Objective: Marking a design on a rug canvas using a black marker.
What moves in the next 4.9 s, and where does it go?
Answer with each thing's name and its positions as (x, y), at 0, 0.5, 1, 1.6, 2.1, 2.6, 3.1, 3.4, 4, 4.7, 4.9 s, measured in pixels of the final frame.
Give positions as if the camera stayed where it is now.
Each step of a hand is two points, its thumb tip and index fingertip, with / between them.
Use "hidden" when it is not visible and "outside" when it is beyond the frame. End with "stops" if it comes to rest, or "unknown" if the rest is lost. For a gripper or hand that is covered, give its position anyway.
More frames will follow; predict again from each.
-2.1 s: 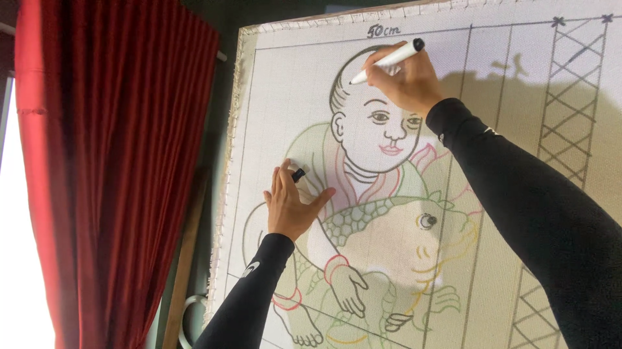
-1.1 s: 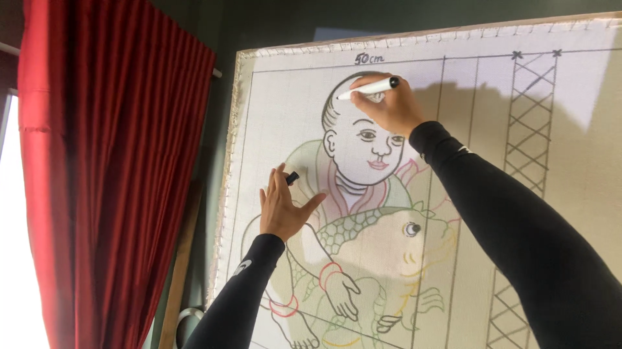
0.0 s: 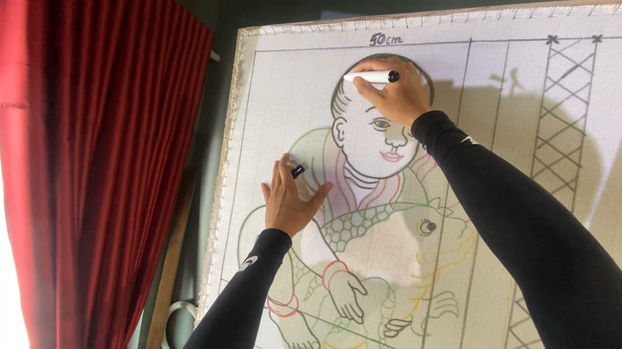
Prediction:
white-barreled black marker: (371, 77) (372, 76) (375, 80) (382, 72) (370, 77) (383, 69) (375, 79) (370, 82) (374, 84) (368, 83) (369, 85)
right hand: (355, 84)/(358, 76) (357, 84)/(359, 76) (361, 88)/(361, 84) (364, 77)/(363, 79) (356, 85)/(358, 83) (362, 80)/(361, 80) (360, 85)/(358, 82) (355, 90)/(355, 87) (359, 93)/(360, 90) (352, 94)/(354, 86) (353, 97)/(356, 93)

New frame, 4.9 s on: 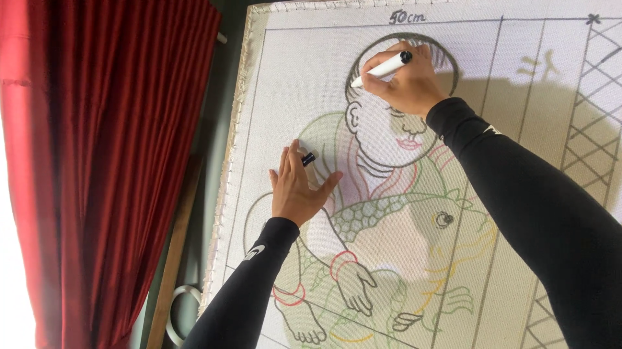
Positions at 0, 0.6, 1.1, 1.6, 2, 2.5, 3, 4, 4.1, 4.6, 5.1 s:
white-barreled black marker: (382, 70) (385, 62) (382, 64) (381, 65) (383, 66) (379, 70) (386, 53) (389, 49) (402, 33) (422, 41) (492, 35)
right hand: (365, 82)/(368, 78) (365, 70)/(367, 69) (364, 72)/(367, 69) (364, 75)/(368, 72) (363, 79)/(367, 77) (360, 82)/(362, 81) (368, 60)/(369, 60) (369, 55)/(370, 55) (380, 41)/(378, 43) (406, 43)/(408, 23) (478, 30)/(480, 18)

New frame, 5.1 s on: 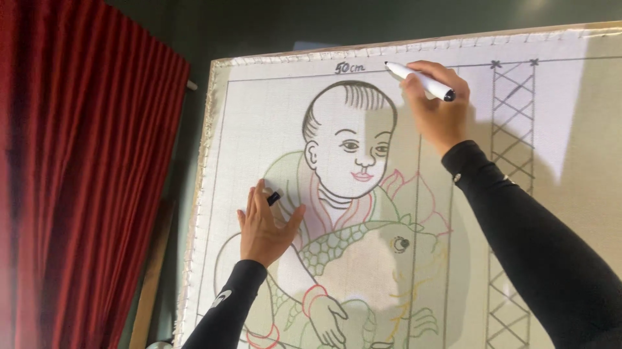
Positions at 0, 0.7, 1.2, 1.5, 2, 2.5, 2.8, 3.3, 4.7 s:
white-barreled black marker: (420, 81) (418, 88) (391, 79) (376, 74) (375, 73) (377, 70) (375, 69) (381, 65) (385, 64)
black marker cap: (272, 199) (269, 198) (268, 198) (268, 198) (275, 178) (296, 160) stops
left hand: (303, 210)/(258, 181) (310, 212)/(256, 182) (310, 213)/(254, 181) (310, 213)/(254, 181) (318, 197)/(261, 164) (340, 182)/(283, 147) stops
right hand: (408, 78)/(409, 68) (403, 92)/(403, 78) (374, 85)/(377, 78) (356, 79)/(358, 76) (356, 80)/(360, 79) (359, 78)/(361, 77) (359, 75)/(362, 77) (365, 73)/(365, 73) (370, 69)/(370, 69)

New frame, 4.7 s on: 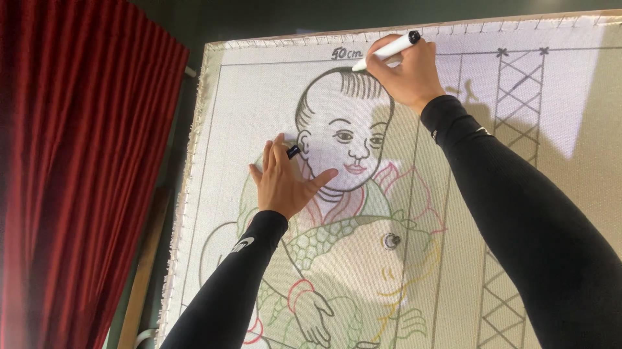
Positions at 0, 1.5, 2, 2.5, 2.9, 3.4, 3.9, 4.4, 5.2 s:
white-barreled black marker: (386, 51) (391, 50) (397, 50) (400, 52) (403, 53) (409, 55) (412, 54) (414, 56) (421, 58)
right hand: (370, 56)/(370, 57) (378, 58)/(377, 59) (381, 57)/(379, 58) (384, 59)/(383, 60) (389, 62)/(386, 66) (394, 63)/(392, 67) (396, 63)/(393, 66) (399, 64)/(396, 67) (403, 64)/(404, 68)

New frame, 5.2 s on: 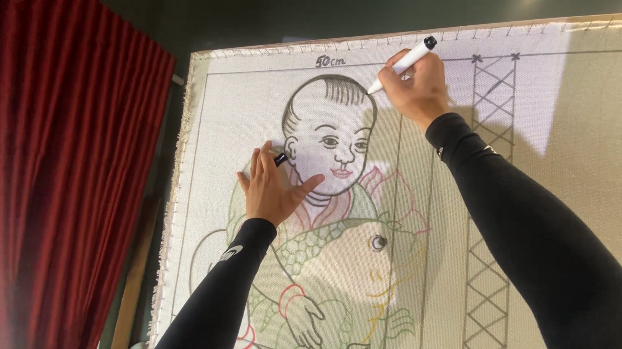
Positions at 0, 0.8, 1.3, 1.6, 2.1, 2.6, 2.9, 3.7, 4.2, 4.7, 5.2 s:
white-barreled black marker: (402, 65) (426, 109) (424, 128) (389, 100) (355, 92) (365, 87) (370, 86) (382, 87) (388, 86) (372, 85) (357, 83)
black marker cap: (280, 159) (296, 178) (288, 197) (298, 164) (311, 163) stops
left hand: (323, 181)/(266, 144) (302, 182)/(295, 171) (292, 204)/(286, 194) (303, 171)/(298, 159) (315, 170)/(313, 159) stops
right hand: (385, 71)/(386, 75) (406, 108)/(403, 107) (409, 133)/(405, 123) (381, 103)/(379, 90) (347, 96)/(348, 88) (358, 90)/(358, 85) (361, 91)/(360, 88) (373, 86)/(374, 84) (382, 86)/(379, 86) (363, 88)/(365, 85) (348, 85)/(351, 82)

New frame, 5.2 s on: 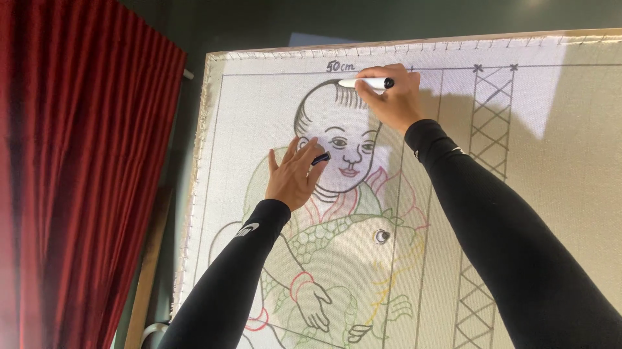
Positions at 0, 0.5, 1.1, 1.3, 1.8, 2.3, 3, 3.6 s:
white-barreled black marker: (365, 83) (368, 79) (385, 78) (408, 87) (461, 179) (421, 255) (423, 268) outside
black marker cap: (321, 158) (321, 158) (322, 161) (323, 165) (324, 224) (337, 247) (366, 274) outside
left hand: (324, 162)/(322, 154) (324, 162)/(323, 155) (326, 165)/(324, 158) (328, 171)/(324, 164) (330, 233)/(324, 224) (342, 258)/(336, 250) (369, 286)/(367, 271) outside
right hand: (358, 86)/(360, 82) (358, 83)/(358, 81) (375, 79)/(373, 72) (402, 85)/(393, 78) (448, 183)/(440, 164) (407, 253)/(397, 243) (408, 272)/(392, 263) (448, 348)/(431, 348)

